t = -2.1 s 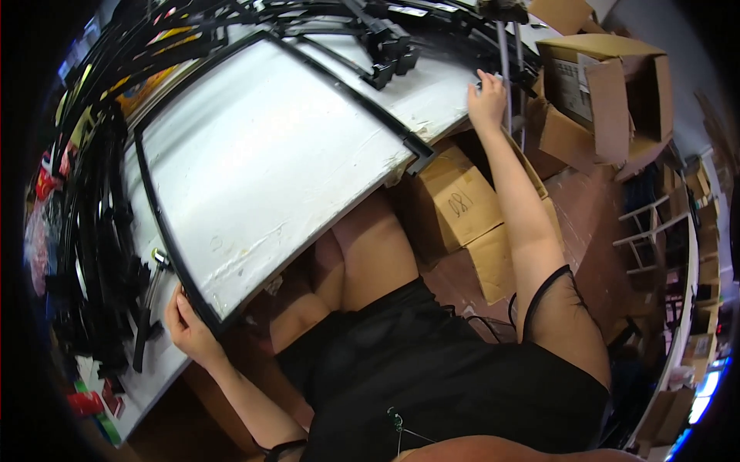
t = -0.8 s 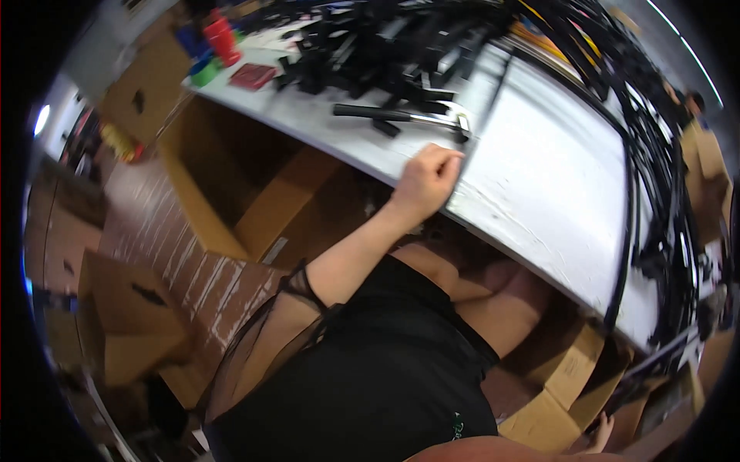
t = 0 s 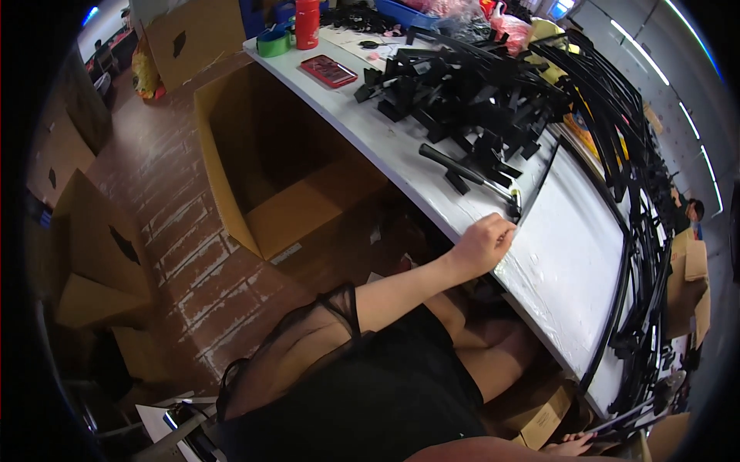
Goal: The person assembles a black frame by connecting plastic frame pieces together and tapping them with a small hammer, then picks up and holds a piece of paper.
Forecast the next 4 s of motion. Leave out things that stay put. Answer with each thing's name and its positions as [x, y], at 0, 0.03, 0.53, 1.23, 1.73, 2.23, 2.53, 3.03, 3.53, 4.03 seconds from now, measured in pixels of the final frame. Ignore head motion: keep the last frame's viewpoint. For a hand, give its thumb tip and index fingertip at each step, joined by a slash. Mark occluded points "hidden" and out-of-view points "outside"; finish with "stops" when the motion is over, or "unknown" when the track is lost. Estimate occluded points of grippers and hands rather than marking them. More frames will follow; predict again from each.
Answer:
short black plastic strip: [613, 425] [620, 419] [606, 279] [602, 259] stops
paper sheet with handwritten numbers: [376, 50] [376, 50] [376, 50] [376, 50] [376, 50] [420, 45] [419, 47] [422, 45] [411, 49] [414, 47]
left hand: [508, 234]/[510, 230] [510, 236]/[511, 231] [451, 186]/[457, 179] [385, 42]/[379, 48] [391, 31]/[392, 41] [408, 66]/[416, 60] [394, 65]/[400, 61] [407, 67]/[414, 60] [376, 64]/[382, 60] [374, 58]/[374, 58]
right hand: [591, 434]/[592, 430] [596, 429]/[598, 426] [594, 332]/[605, 325] [593, 309]/[603, 305] [593, 311]/[601, 306] [593, 313]/[602, 309] [592, 315]/[602, 311] [591, 313]/[600, 308] stops

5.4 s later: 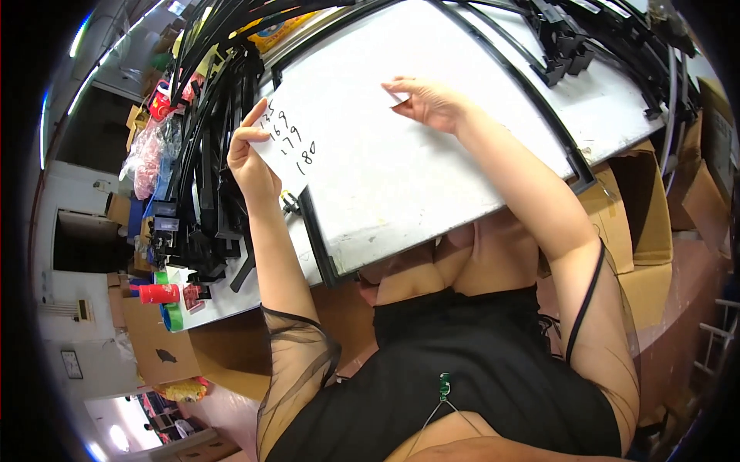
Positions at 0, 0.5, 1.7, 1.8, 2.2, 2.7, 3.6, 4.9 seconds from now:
paper sheet with handwritten numbers: [330, 113] [340, 87] [342, 92] [341, 92] [341, 92] [341, 91] [327, 85] [328, 85]
left hand: [261, 129]/[263, 131] [280, 128]/[290, 122] [282, 130]/[289, 124] [282, 131]/[289, 123] [281, 130]/[289, 123] [282, 130]/[288, 121] [265, 131]/[269, 125] [269, 130]/[274, 128]
right hand: [386, 83]/[387, 77] [398, 66]/[400, 63] [402, 71]/[403, 66] [401, 71]/[403, 67] [401, 72]/[404, 67] [404, 71]/[405, 68] [386, 68]/[394, 61] [387, 68]/[391, 63]

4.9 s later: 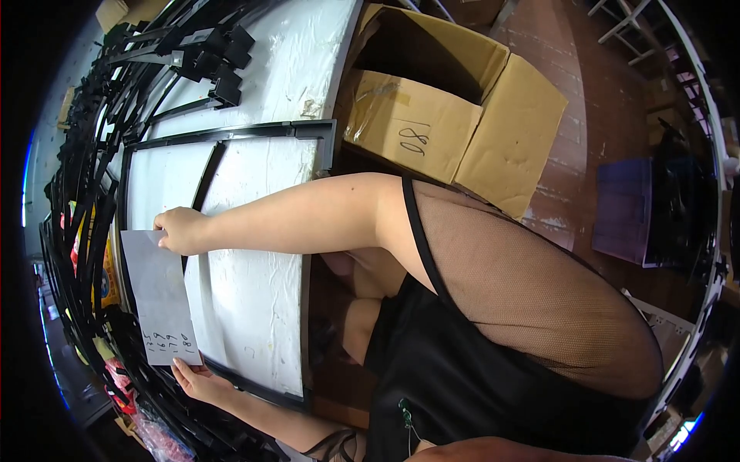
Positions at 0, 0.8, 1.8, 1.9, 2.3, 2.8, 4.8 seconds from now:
paper sheet with handwritten numbers: [158, 297] [155, 328] [140, 285] [146, 288] [155, 286] stops
left hand: [173, 362]/[175, 355] [172, 374]/[171, 370] [170, 349]/[168, 343] [172, 347]/[171, 341] [177, 339]/[174, 330] stops
right hand: [162, 248]/[161, 236] [163, 275]/[156, 266] [145, 236]/[155, 229] [152, 251]/[162, 244] [167, 263]/[178, 264] stops

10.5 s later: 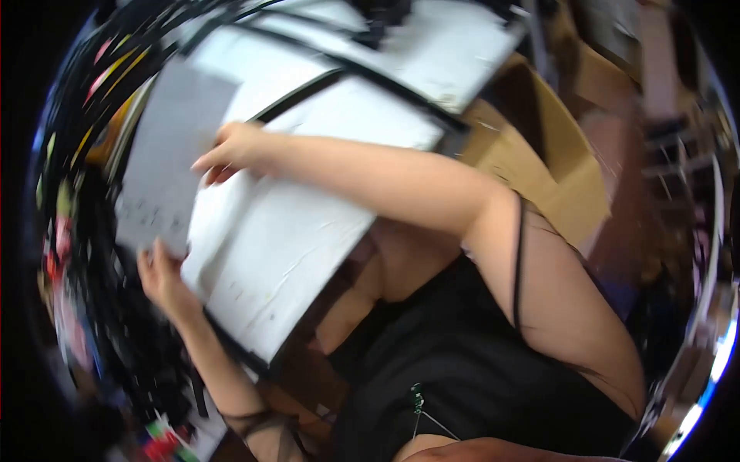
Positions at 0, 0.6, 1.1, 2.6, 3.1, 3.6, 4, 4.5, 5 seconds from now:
right hand: [194, 169]/[201, 170] [202, 161]/[211, 166] [204, 160]/[210, 167] [206, 157]/[212, 161] stops

